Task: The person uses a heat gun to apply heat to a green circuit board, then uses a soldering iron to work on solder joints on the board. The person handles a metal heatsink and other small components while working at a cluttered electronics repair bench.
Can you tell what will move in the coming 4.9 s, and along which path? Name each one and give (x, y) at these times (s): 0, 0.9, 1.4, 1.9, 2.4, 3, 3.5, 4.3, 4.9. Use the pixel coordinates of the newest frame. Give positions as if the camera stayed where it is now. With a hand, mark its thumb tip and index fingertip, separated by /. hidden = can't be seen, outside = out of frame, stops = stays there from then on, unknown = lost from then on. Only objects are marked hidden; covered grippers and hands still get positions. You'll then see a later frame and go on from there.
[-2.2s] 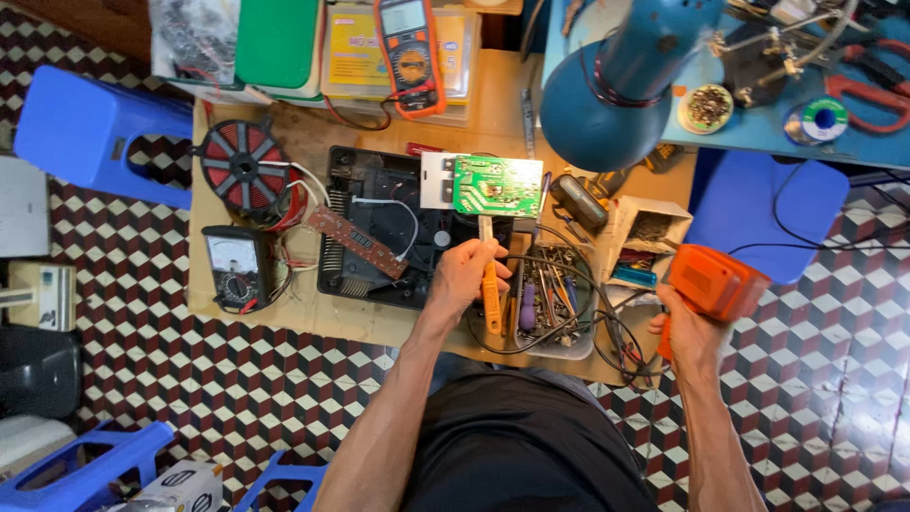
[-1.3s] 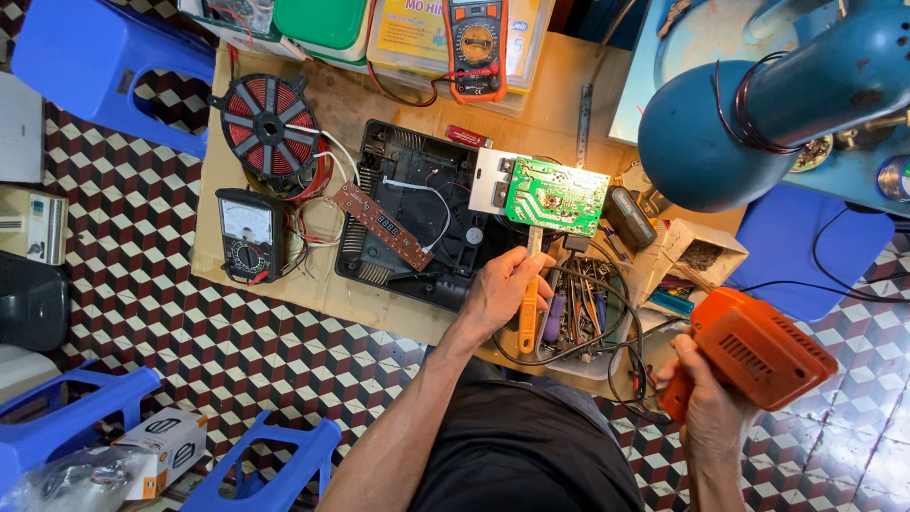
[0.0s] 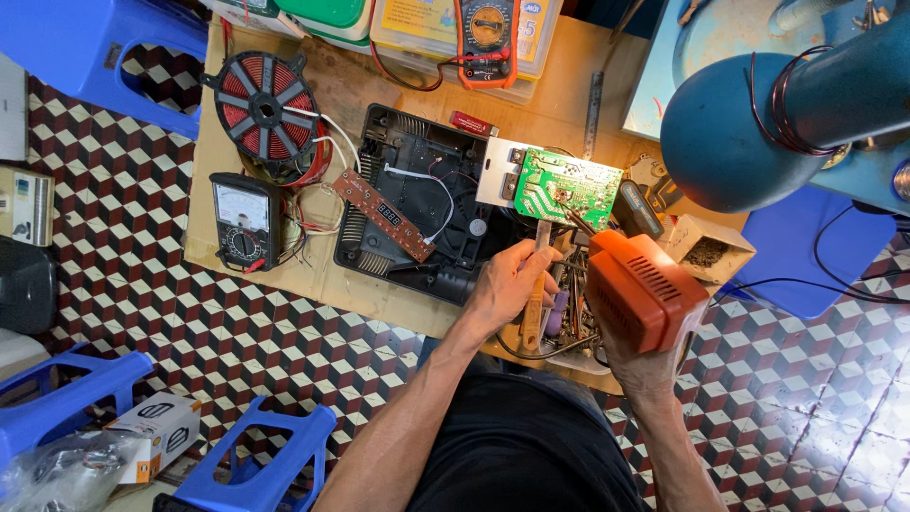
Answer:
orange soldering gun: (643, 292) (655, 290) (666, 278) (669, 271) (669, 271) (662, 274) (651, 279) (578, 299) (577, 298)
left hand: (547, 252)/(557, 258) (545, 254)/(557, 262) (543, 253)/(555, 261) (540, 253)/(553, 261) (538, 251)/(549, 259) (540, 251)/(546, 259) (543, 251)/(547, 260) (533, 247)/(525, 270) (531, 247)/(531, 266)
right hand: (596, 304)/(613, 278) (600, 308)/(622, 281) (604, 289)/(608, 276) (605, 282)/(610, 276) (604, 283)/(610, 276) (598, 289)/(604, 276) (588, 289)/(600, 274) (572, 305)/(590, 286) (572, 308)/(588, 287)

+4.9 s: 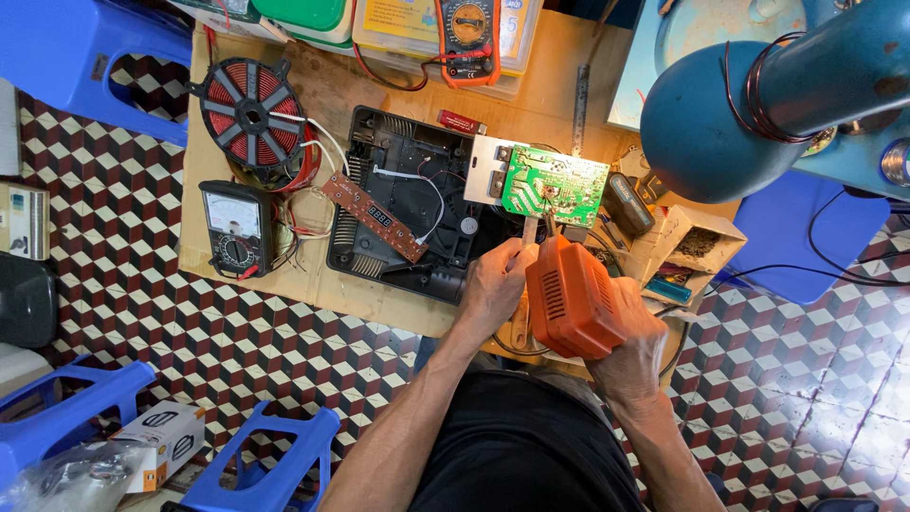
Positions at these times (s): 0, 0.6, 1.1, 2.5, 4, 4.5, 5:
orange soldering gun: (574, 299) (574, 304) (577, 301) (638, 338) (616, 333) stops
green circuit board with metal heatsink: (540, 181) (540, 181) (540, 181) (566, 191) (577, 203) (587, 196) (573, 196)
orange-handled metal blade tool: (523, 284) (522, 285) (520, 285) (463, 296) stops
left hand: (527, 247)/(529, 266) (531, 247)/(529, 267) (525, 251)/(534, 260) (528, 246)/(530, 182) (571, 232)/(544, 195) (572, 219)/(546, 187) (563, 187)/(550, 201)
right hand: (571, 308)/(586, 286) (574, 309)/(588, 289) (572, 310)/(585, 288) (654, 370)/(681, 349) (618, 260)/(600, 237) (613, 237)/(590, 217) (611, 219)/(588, 204)

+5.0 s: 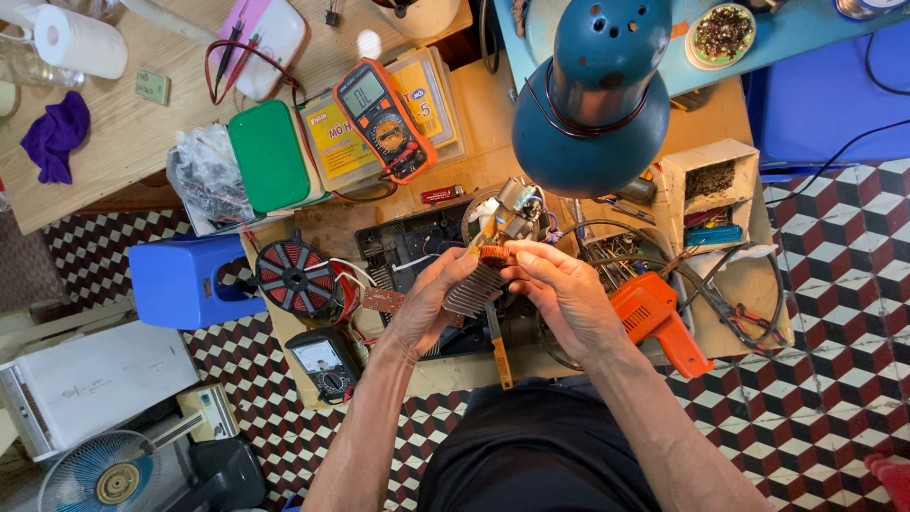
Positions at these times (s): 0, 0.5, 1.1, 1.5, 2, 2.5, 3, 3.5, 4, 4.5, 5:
left hand: (468, 256)/(484, 257) (466, 253)/(486, 259) (470, 269)/(485, 262) (473, 268)/(487, 259) (474, 269)/(488, 258) (462, 255)/(491, 252) (454, 256)/(490, 253) (450, 255)/(490, 255) (449, 259)/(485, 263) stops
right hand: (528, 256)/(509, 248) (526, 251)/(511, 249) (528, 255)/(515, 258) (528, 258)/(520, 257) (530, 256)/(521, 257) (526, 259)/(506, 248) (511, 262)/(496, 252) (498, 257)/(486, 247) (492, 264)/(481, 251) (502, 256)/(488, 262) (512, 258)/(494, 258)

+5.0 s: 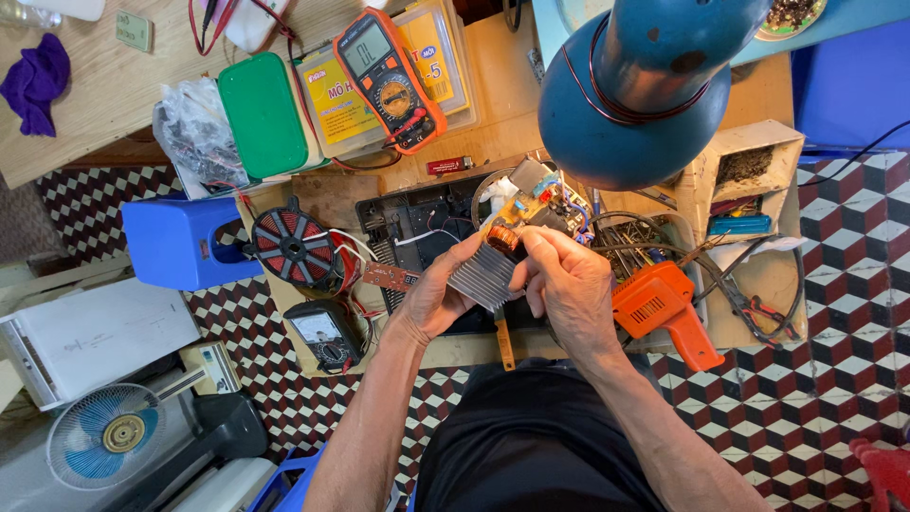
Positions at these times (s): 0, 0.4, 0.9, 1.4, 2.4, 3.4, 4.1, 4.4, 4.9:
green circuit board with metal heatsink: (513, 235) (513, 233) (510, 234) (512, 239) (512, 243) (515, 245) (515, 244) (516, 245) (534, 248)
left hand: (468, 237)/(500, 229) (469, 239)/(497, 249) (464, 241)/(494, 241) (464, 246)/(495, 248) (462, 240)/(504, 237) (468, 237)/(504, 238) (470, 237)/(508, 236) (481, 248)/(514, 249) (506, 303)/(505, 239)
right hand: (533, 237)/(512, 235) (522, 257)/(508, 233) (520, 258)/(508, 233) (526, 262)/(517, 238) (599, 221)/(583, 205) (534, 270)/(528, 231) (534, 271)/(530, 234) (613, 271)/(591, 265) (617, 240)/(588, 223)

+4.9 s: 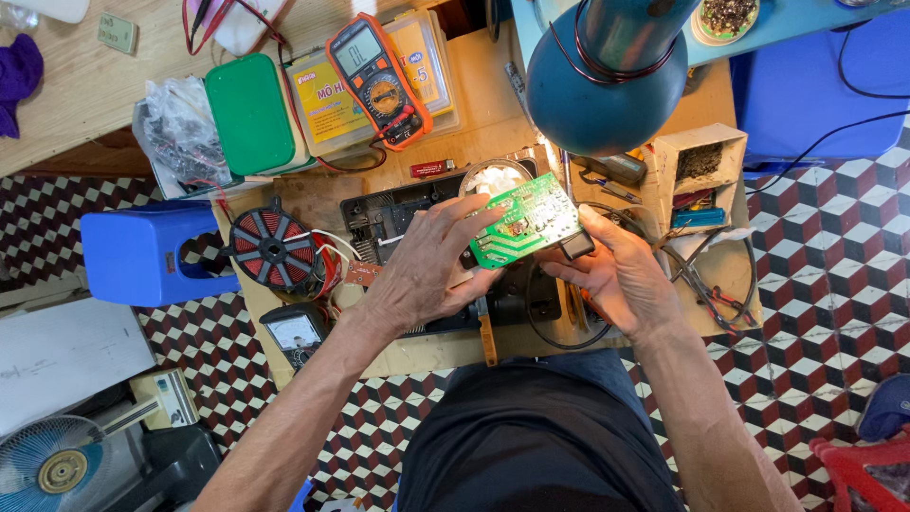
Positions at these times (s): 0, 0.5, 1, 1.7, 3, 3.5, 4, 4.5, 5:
orange soldering gun: (626, 310) (626, 310) (626, 310) (626, 310) (626, 310) (626, 310) (626, 310) (626, 310) (643, 285)
green circuit board with metal heatsink: (518, 223) (514, 237) (498, 232) (530, 217) (504, 184) (475, 188) (473, 179) (481, 180) (450, 202)
orange-handled metal blade tool: (485, 323) (485, 323) (485, 323) (485, 323) (485, 323) (485, 323) (483, 304) (494, 304) (494, 304)
left hand: (492, 275)/(494, 208) (485, 286)/(493, 223) (472, 282)/(479, 258) (524, 262)/(517, 221) (495, 203)/(496, 165) (465, 191)/(474, 157) (464, 186)/(468, 150) (449, 177)/(469, 158) (402, 190)/(449, 173)
right hand: (592, 213)/(565, 205) (560, 242)/(554, 228) (545, 269)/(547, 244) (565, 267)/(564, 238) (564, 219)/(556, 198) (659, 258)/(647, 238) (487, 323)/(508, 316) (567, 323)/(570, 329) (665, 323)/(705, 298)

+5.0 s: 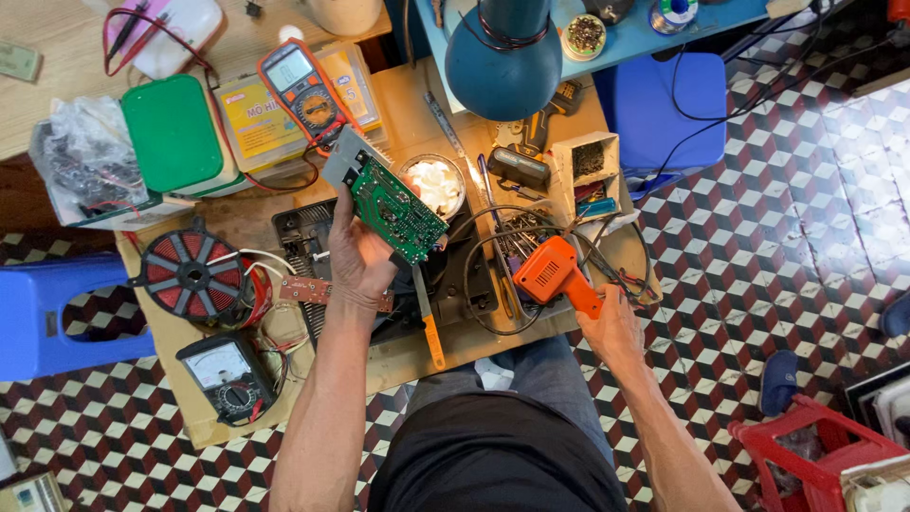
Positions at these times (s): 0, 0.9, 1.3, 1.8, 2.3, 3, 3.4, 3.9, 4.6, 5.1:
orange soldering gun: (555, 274) (582, 277) (681, 186) (563, 283) (550, 262) stops
green circuit board with metal heatsink: (387, 196) (399, 248) (417, 209) (416, 232) (361, 217) (405, 212) (415, 209) (432, 183) (448, 166) (455, 166)
dark green utility knife: hidden outside outside outside outside outside outside (698, 61) (583, 173) (518, 84)
left hand: (344, 184)/(384, 173) (347, 281)/(397, 215) (362, 226)/(410, 174) (352, 235)/(405, 187) (308, 215)/(351, 185) (345, 196)/(395, 182) (355, 204)/(407, 180) (376, 171)/(426, 152) (409, 120)/(470, 131) (416, 122)/(460, 132)
right hand: (579, 313)/(605, 288) (586, 296)/(586, 297) (682, 223)/(668, 226) (582, 293)/(571, 294) (619, 232)/(613, 232) outside outside (736, 84)/(702, 49) (597, 219)/(582, 221) (489, 166)/(491, 154)

